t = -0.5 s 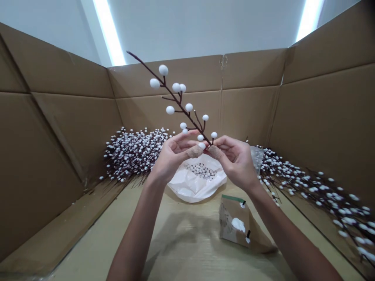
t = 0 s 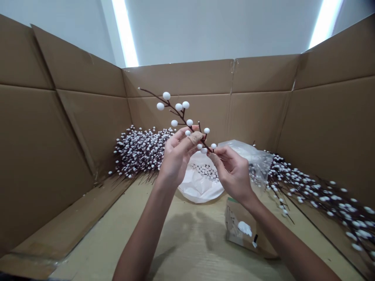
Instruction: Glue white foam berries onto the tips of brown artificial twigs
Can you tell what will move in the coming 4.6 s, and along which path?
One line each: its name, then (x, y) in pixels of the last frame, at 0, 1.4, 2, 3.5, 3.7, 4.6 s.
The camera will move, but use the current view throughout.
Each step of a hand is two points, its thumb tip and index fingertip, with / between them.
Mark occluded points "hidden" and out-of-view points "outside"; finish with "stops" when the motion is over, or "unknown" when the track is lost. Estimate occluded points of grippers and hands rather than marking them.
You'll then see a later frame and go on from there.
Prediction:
brown twig with white berries: (186, 123) (180, 126) (191, 131) (211, 134) (211, 134) (212, 137)
white foam berry: hidden hidden hidden (226, 143) (225, 143) (219, 148)
left hand: (203, 135)/(200, 130) (191, 139)/(191, 137) (198, 148)/(195, 133) (219, 156)/(206, 130) (218, 155)/(207, 130) (219, 155)/(200, 130)
right hand: (210, 156)/(209, 156) (199, 173)/(201, 173) (200, 172)/(202, 172) (230, 143)/(228, 140) (229, 145)/(226, 140) (222, 148)/(221, 144)

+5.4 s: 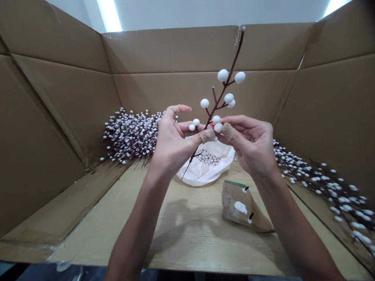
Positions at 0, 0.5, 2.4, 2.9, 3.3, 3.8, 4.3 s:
brown twig with white berries: (212, 114) (212, 109) (263, 109) (253, 119) (245, 129) (246, 130) (248, 131)
white foam berry: hidden hidden hidden hidden (218, 110) (225, 114) (227, 116)
left hand: (225, 133)/(193, 108) (223, 133)/(198, 107) (212, 153)/(210, 151) (217, 145)/(219, 137) (217, 113)/(214, 105) (223, 113)/(225, 110) (225, 115)/(228, 112)
right hand: (222, 127)/(220, 125) (229, 119)/(223, 118) (260, 102)/(260, 104) (249, 110)/(247, 112) (237, 120)/(238, 117) (237, 122)/(239, 123) (237, 123)/(241, 127)

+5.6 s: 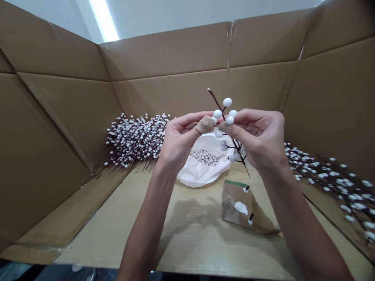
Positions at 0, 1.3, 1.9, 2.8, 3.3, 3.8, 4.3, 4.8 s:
brown twig with white berries: (231, 135) (210, 142) (206, 147) (177, 160) (174, 165) (181, 170) (187, 173) (186, 173)
white foam berry: hidden hidden hidden hidden hidden (216, 126) (228, 120) (224, 125)
left hand: (214, 120)/(214, 117) (203, 114)/(203, 111) (201, 114)/(200, 113) (184, 120)/(186, 120) (187, 124)/(190, 127) (200, 135)/(201, 136) (213, 140)/(215, 139) (215, 141)/(217, 139)
right hand: (219, 126)/(223, 126) (199, 134)/(203, 132) (195, 135)/(199, 139) unknown

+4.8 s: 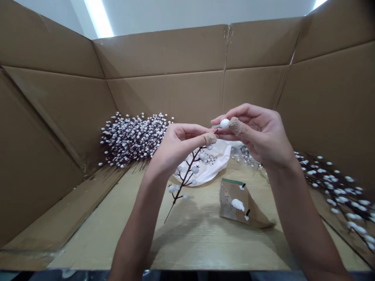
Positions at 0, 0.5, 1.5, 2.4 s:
brown twig with white berries: (189, 171) (187, 172) (186, 171) (166, 148)
white foam berry: (225, 124) (220, 128) (211, 132) (153, 97)
left hand: (216, 140)/(218, 138) (215, 141)/(218, 138) (209, 138)/(214, 138) (162, 111)/(163, 109)
right hand: (228, 123)/(225, 120) (220, 130)/(221, 127) (210, 133)/(214, 132) (188, 202)/(179, 179)

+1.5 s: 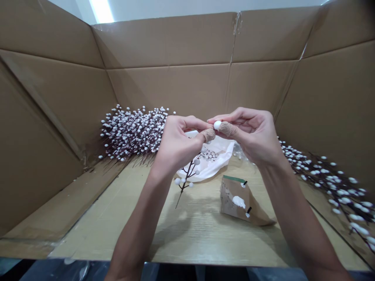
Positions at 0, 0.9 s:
brown twig with white berries: (190, 166) (169, 141)
white foam berry: (217, 126) (156, 85)
left hand: (215, 133)/(220, 133) (165, 101)/(167, 100)
right hand: (217, 127)/(220, 126) (189, 198)/(180, 175)

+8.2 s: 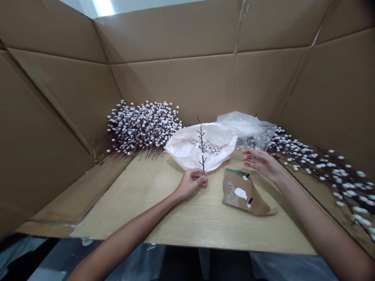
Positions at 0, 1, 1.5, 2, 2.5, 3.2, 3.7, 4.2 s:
right hand: (251, 152)/(244, 153) (247, 153)/(245, 154) (254, 151)/(253, 152) (253, 151)/(251, 153) (249, 153)/(249, 154) (248, 154)/(247, 155) (247, 153)/(246, 155) (246, 155)/(245, 158)

